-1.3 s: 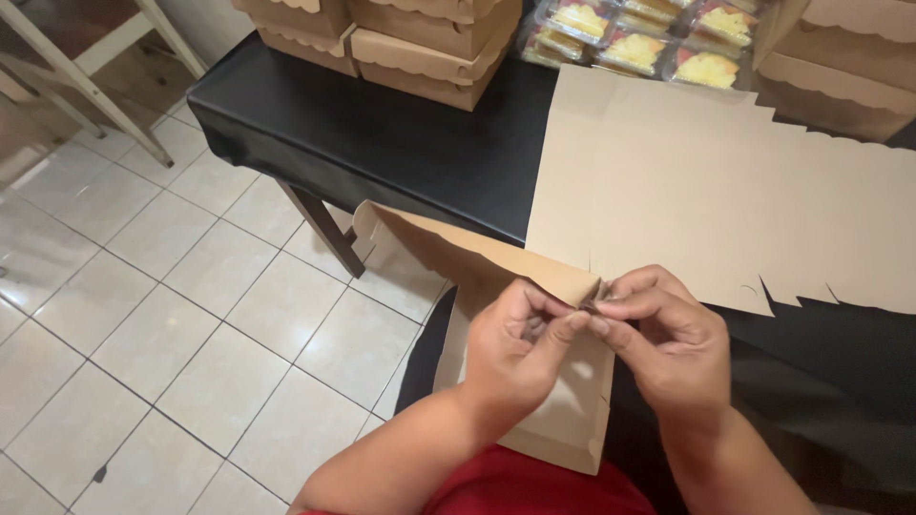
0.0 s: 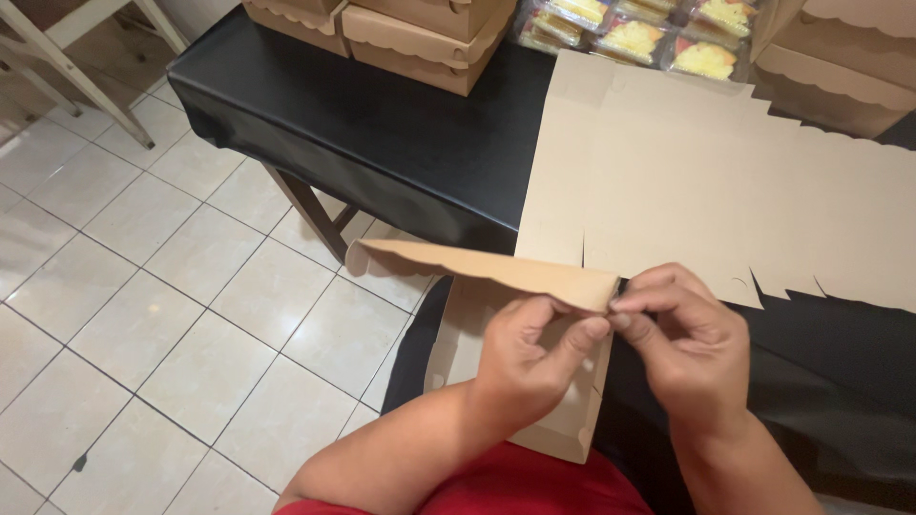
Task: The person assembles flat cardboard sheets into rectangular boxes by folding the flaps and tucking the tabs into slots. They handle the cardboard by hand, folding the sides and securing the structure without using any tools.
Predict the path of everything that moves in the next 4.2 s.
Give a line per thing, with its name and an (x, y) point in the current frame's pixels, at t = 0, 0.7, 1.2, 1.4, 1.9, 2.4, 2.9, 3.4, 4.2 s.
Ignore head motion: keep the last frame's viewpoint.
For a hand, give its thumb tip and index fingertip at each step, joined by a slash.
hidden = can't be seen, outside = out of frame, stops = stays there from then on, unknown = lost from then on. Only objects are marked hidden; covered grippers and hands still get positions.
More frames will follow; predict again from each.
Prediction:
partly folded brown cardboard box: (504, 336) (510, 325) (512, 334) (513, 335) (514, 331) (507, 322) (541, 297) (544, 296) (464, 354)
left hand: (597, 321)/(598, 308) (593, 303)/(606, 298) (568, 301)/(582, 287) (566, 301)/(565, 269) (584, 319)/(582, 301) (554, 293)/(514, 301) (475, 248)/(390, 209) (447, 224)/(456, 188) (439, 277)/(464, 262)
right hand: (611, 313)/(616, 304) (617, 326)/(622, 308) (600, 319)/(592, 309) (599, 318)/(591, 311) (586, 322)/(588, 316) (562, 315)/(584, 263) (668, 237)/(701, 184) (747, 207)/(689, 203) (556, 283)/(540, 267)

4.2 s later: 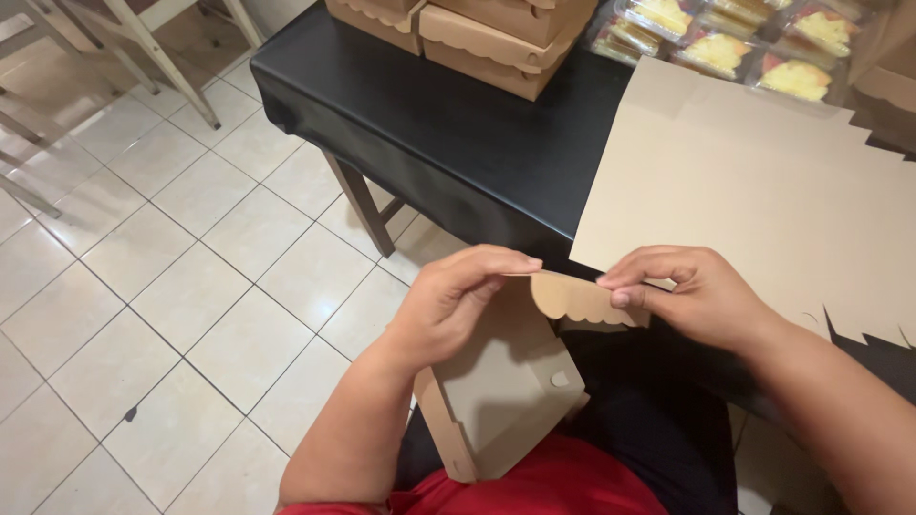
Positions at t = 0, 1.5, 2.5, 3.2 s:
partly folded brown cardboard box: (515, 358) (516, 335) (520, 349) (516, 356)
left hand: (503, 278)/(531, 267) (470, 252)/(489, 229) (537, 340)/(555, 331) (527, 328)/(550, 319)
right hand: (613, 299)/(598, 281) (660, 261)/(667, 255) (584, 351)/(568, 353) (566, 345)/(561, 334)

